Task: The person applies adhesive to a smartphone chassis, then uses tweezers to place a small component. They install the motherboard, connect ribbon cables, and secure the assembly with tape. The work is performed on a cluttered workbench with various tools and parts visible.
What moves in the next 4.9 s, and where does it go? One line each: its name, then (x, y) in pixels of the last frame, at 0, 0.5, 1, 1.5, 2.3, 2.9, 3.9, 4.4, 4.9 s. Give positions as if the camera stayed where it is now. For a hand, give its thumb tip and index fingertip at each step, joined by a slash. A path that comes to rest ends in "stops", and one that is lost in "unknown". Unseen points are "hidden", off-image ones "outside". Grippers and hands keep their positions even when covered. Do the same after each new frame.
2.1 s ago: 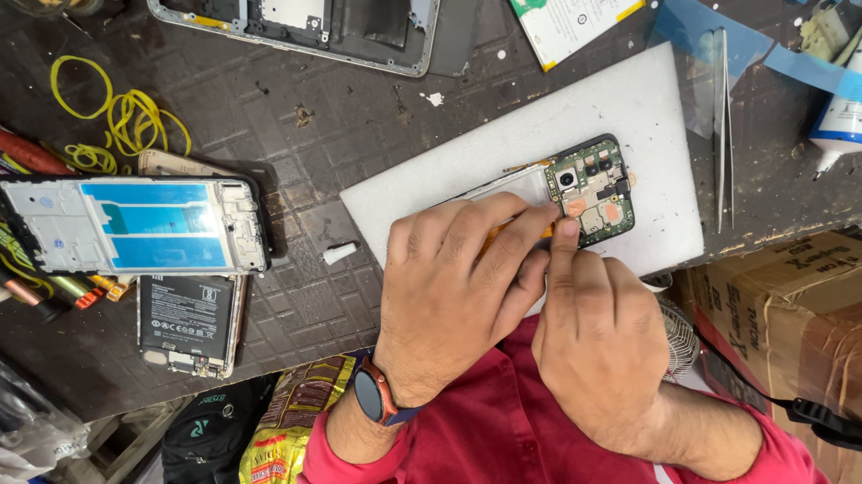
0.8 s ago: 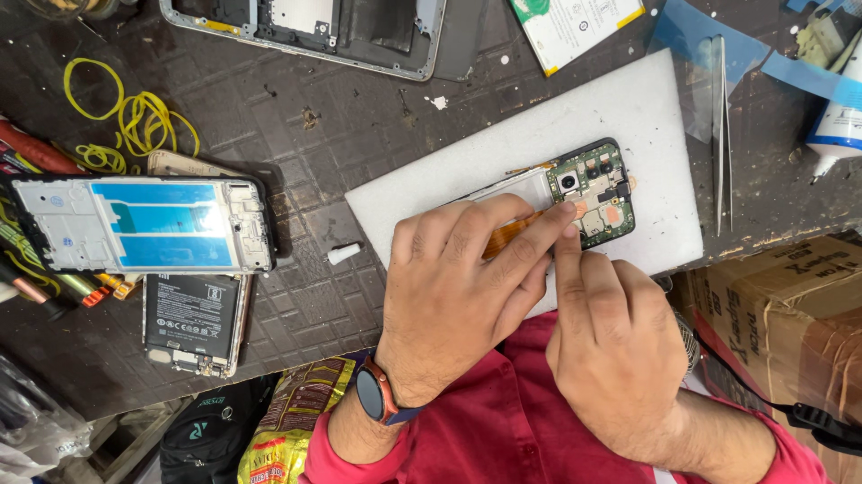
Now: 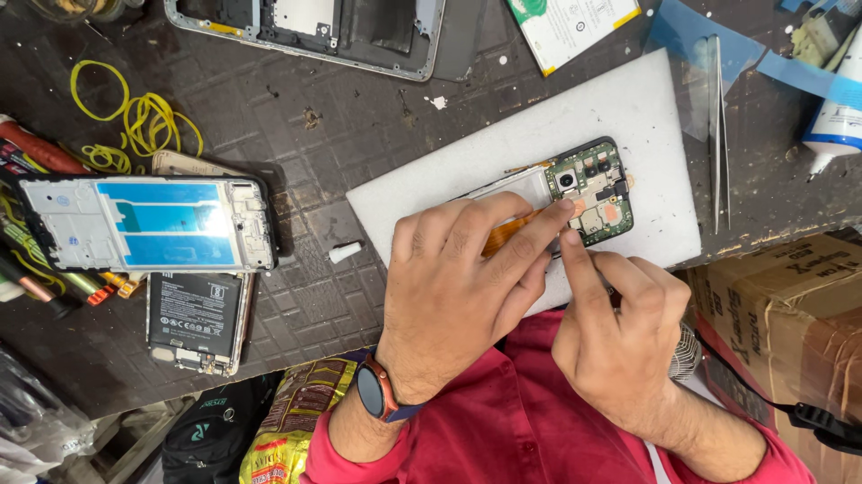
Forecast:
orange ribbon cable: (508, 233) (506, 233) (507, 235) (511, 233) (535, 232) (505, 233) (503, 237) (530, 243) (492, 245)
left hand: (539, 259)/(564, 202) (540, 259)/(559, 202) (543, 262)/(545, 216) (536, 269)/(548, 228) (516, 261)/(532, 220) (517, 265)/(538, 220) (520, 268)/(543, 223) (513, 263)/(529, 219) (517, 260)/(538, 210)
right hand: (586, 294)/(571, 242) (594, 286)/(577, 234) (594, 287)/(564, 229) (600, 284)/(570, 219) (590, 283)/(567, 219) (597, 276)/(572, 218) (594, 249)/(570, 204) (552, 237)/(566, 216) (559, 223)/(593, 202)

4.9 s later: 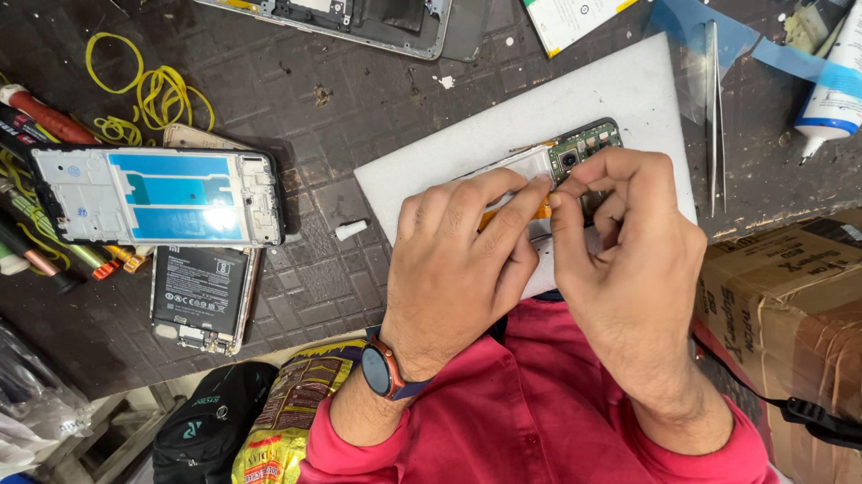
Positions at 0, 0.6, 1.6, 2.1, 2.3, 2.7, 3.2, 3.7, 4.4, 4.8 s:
orange ribbon cable: (496, 218) (505, 212) (503, 209) (541, 210) (542, 209) (542, 209) (497, 213) (502, 208) (506, 208) (515, 209)
left hand: (519, 234)/(541, 181) (524, 238)/(554, 182) (522, 238)/(557, 174) (521, 230)/(541, 184) (520, 233)/(542, 185) (521, 231)/(541, 184) (522, 233)/(542, 185) (525, 239)/(545, 186) (526, 232)/(545, 187) (533, 242)/(555, 192)
right hand: (561, 197)/(595, 173) (566, 214)/(579, 183) (597, 230)/(566, 188) (596, 235)/(566, 192) (597, 234)/(564, 185) (588, 229)/(561, 188) (600, 226)/(565, 185) (598, 226)/(560, 177) (612, 229)/(577, 180) (606, 233)/(572, 188)

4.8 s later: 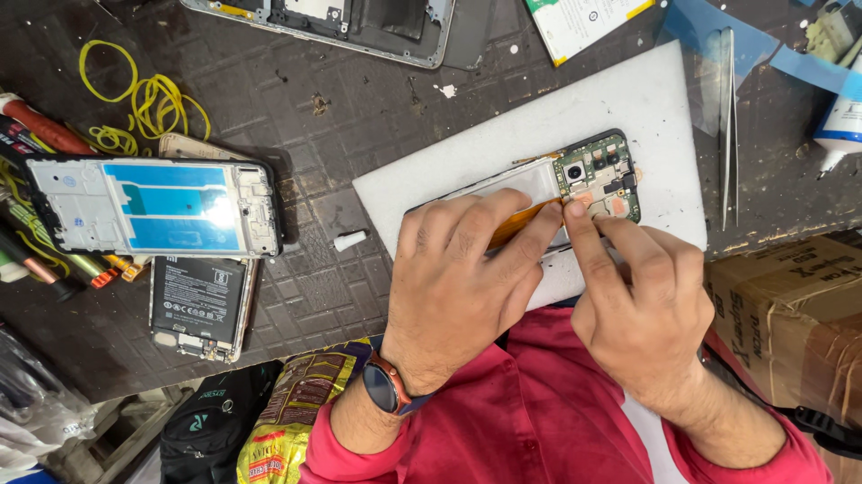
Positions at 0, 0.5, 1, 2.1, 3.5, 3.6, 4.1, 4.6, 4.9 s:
orange ribbon cable: (513, 225) (503, 226) (510, 224) (490, 229) (551, 210) (551, 211) (553, 209) (560, 216) (556, 217)
right hand: (608, 248)/(572, 204) (592, 259)/(578, 211) (615, 269)/(591, 217) (641, 271)/(614, 211) (580, 301)/(572, 224) (580, 300)/(574, 224) (583, 295)/(576, 222) (575, 275)/(577, 216) (575, 273)/(571, 215)

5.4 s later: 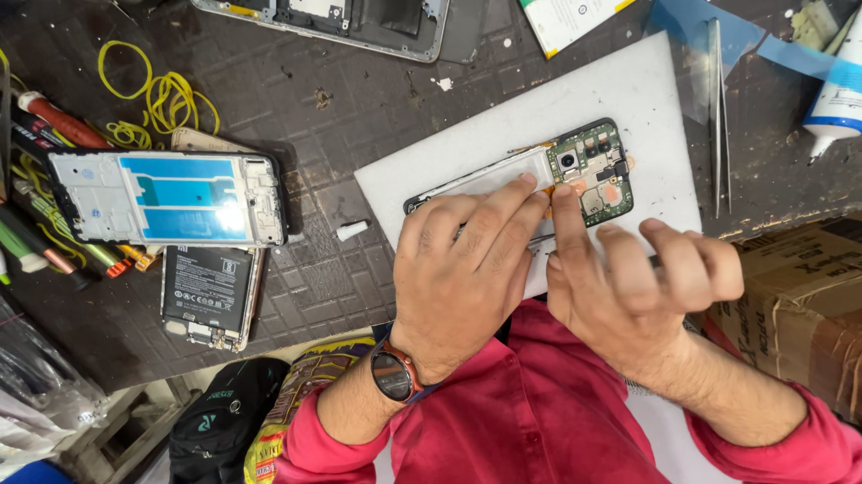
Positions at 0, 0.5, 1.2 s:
right hand: (562, 251)/(565, 198) (569, 269)/(578, 207) (582, 253)/(559, 208)

